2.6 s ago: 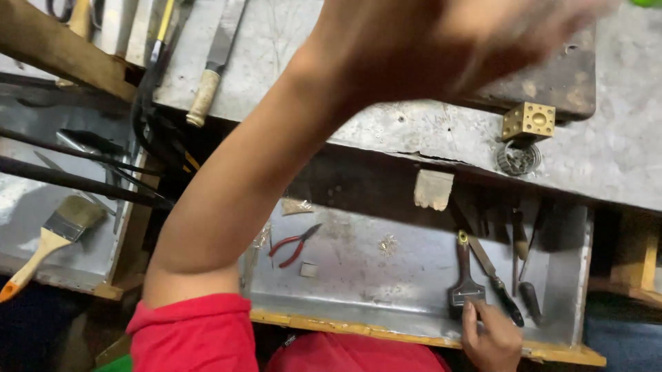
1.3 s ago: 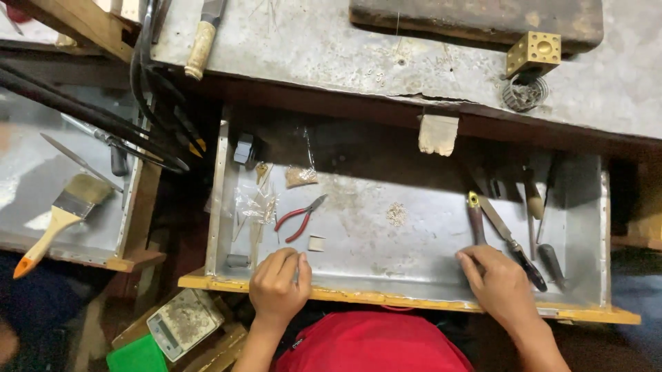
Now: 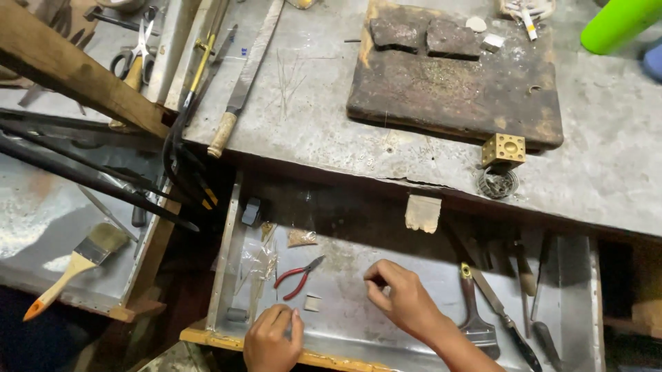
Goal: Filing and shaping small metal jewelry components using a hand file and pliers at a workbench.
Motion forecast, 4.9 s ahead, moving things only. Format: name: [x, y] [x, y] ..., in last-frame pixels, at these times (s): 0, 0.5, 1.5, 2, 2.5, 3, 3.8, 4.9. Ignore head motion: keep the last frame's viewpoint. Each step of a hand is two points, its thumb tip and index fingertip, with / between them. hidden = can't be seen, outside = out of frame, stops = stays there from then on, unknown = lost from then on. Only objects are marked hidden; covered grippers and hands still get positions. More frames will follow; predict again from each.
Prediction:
left hand: [293, 312]/[293, 315] [294, 312]/[293, 316] [294, 311]/[294, 317] [294, 310]/[293, 317] [294, 309]/[293, 313] [293, 316]/[294, 323] [294, 346]/[292, 350] [291, 313]/[294, 321]
right hand: [371, 285]/[372, 286] [366, 280]/[363, 278] [365, 286]/[364, 282] [365, 288]/[367, 286] [379, 272]/[374, 268] [364, 281]/[362, 283] [368, 277]/[364, 278] [367, 273]/[363, 273]

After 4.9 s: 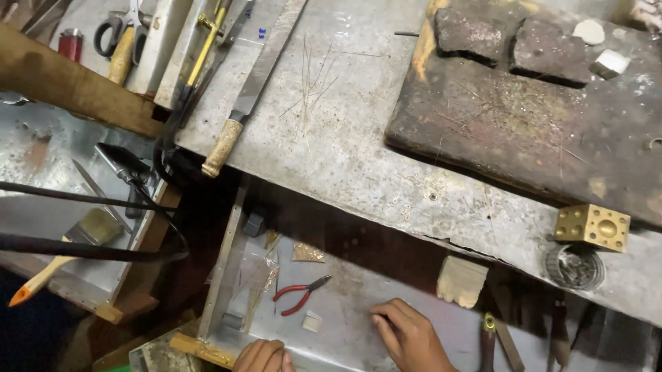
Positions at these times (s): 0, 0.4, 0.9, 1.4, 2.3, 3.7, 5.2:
left hand: [285, 349]/[287, 353] [285, 355]/[287, 361] [283, 361]/[288, 363] [284, 361]/[288, 365] [283, 361]/[288, 365] [283, 366]/[284, 368] [227, 276]/[218, 280]
right hand: [376, 318]/[371, 315] [372, 326]/[369, 321] [369, 330]/[365, 325] [368, 335]/[381, 345] [367, 332]/[372, 334] [366, 335]/[370, 338] [366, 338]/[369, 338]

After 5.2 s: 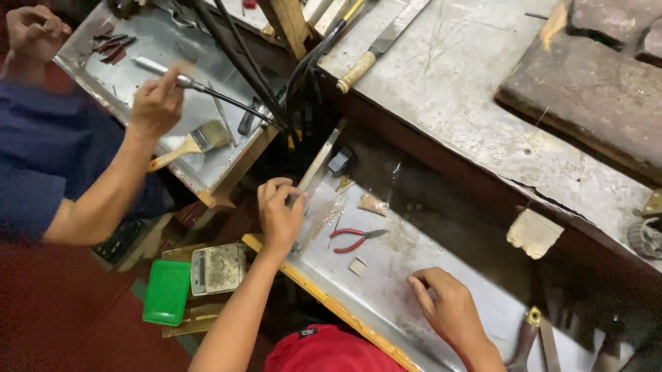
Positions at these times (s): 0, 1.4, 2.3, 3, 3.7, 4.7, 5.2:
clear plastic bag of small metal parts: [324, 212] [412, 255] [409, 261] [418, 267] [419, 268] [419, 268] [369, 227]
left hand: [306, 196]/[299, 196] [432, 254]/[435, 259] [406, 232]/[430, 227] [423, 238]/[451, 232] [424, 236]/[452, 231] [426, 238]/[455, 234] [392, 219]/[411, 211]
right hand: [412, 282]/[413, 285] [441, 284]/[448, 287] [449, 278]/[453, 282] [466, 294]/[471, 296] [464, 298]/[471, 298] [463, 296]/[470, 301] [445, 273]/[447, 277]

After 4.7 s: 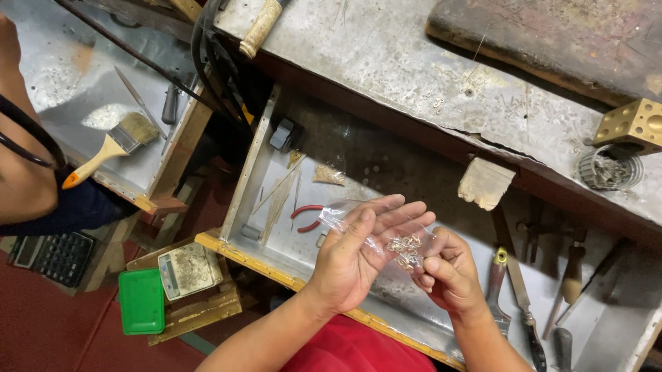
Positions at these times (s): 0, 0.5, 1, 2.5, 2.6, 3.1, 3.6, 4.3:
clear plastic bag of small metal parts: [381, 237] [327, 198] [283, 167] stops
left hand: [371, 211]/[402, 201] [333, 196]/[356, 182] [233, 169]/[217, 167] [272, 239]/[270, 226] [272, 238]/[270, 225] [289, 232]/[284, 232] [261, 225]/[261, 237] [283, 192]/[283, 198]
right hand: [426, 260]/[434, 262] [409, 236]/[411, 239] [408, 234]/[410, 240] [492, 319]/[493, 309] [498, 330]/[500, 318] [482, 340]/[485, 328] [494, 352]/[491, 339] [505, 304]/[506, 299]

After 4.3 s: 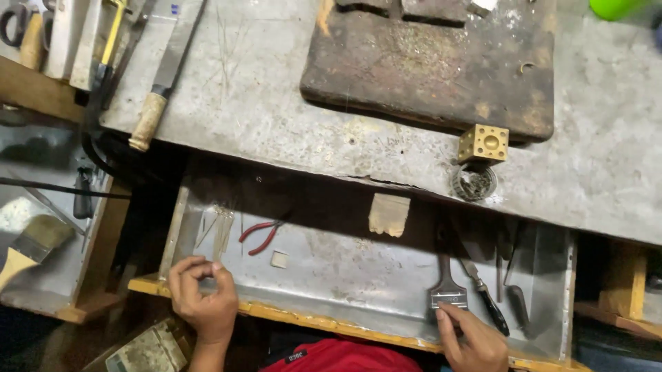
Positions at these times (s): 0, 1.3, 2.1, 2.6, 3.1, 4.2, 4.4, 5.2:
right hand: [441, 309]/[441, 304] [433, 297]/[429, 296] [391, 337]/[405, 326] [383, 369]/[397, 357] [379, 368]/[392, 369] [339, 269]/[344, 268] [346, 264]/[352, 261] [384, 254]/[383, 245]

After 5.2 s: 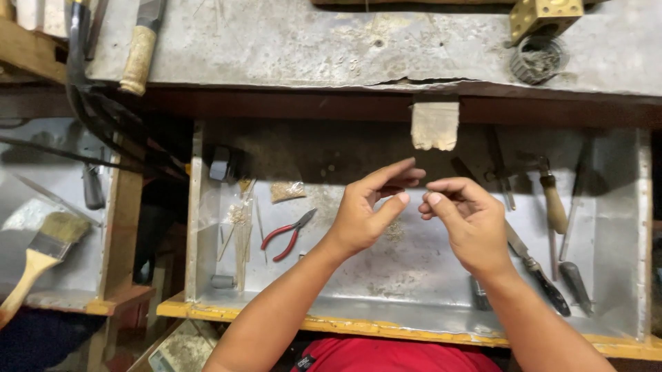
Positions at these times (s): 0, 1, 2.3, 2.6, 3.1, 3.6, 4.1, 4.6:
red-handled pliers: [290, 232] [290, 232] [290, 232] [290, 232] [290, 232] [296, 228] [303, 222] [439, 201]
tiny metal jewelry piece: [426, 194] [430, 201] [419, 200] [427, 195] [425, 198] [427, 206] [425, 208] [463, 195]
left hand: [410, 198]/[412, 159] [417, 207]/[438, 178] [417, 212]/[426, 188] [420, 208]/[423, 189] [419, 201]/[422, 199] [310, 227]/[298, 221] [306, 230]/[299, 233] [442, 211]/[455, 174]
right hand: [436, 195]/[432, 186] [437, 197]/[434, 191] [425, 204]/[421, 200] [434, 201]/[433, 191] [433, 203]/[433, 194] [433, 208]/[435, 205] [431, 212]/[431, 209] [476, 196]/[477, 192]

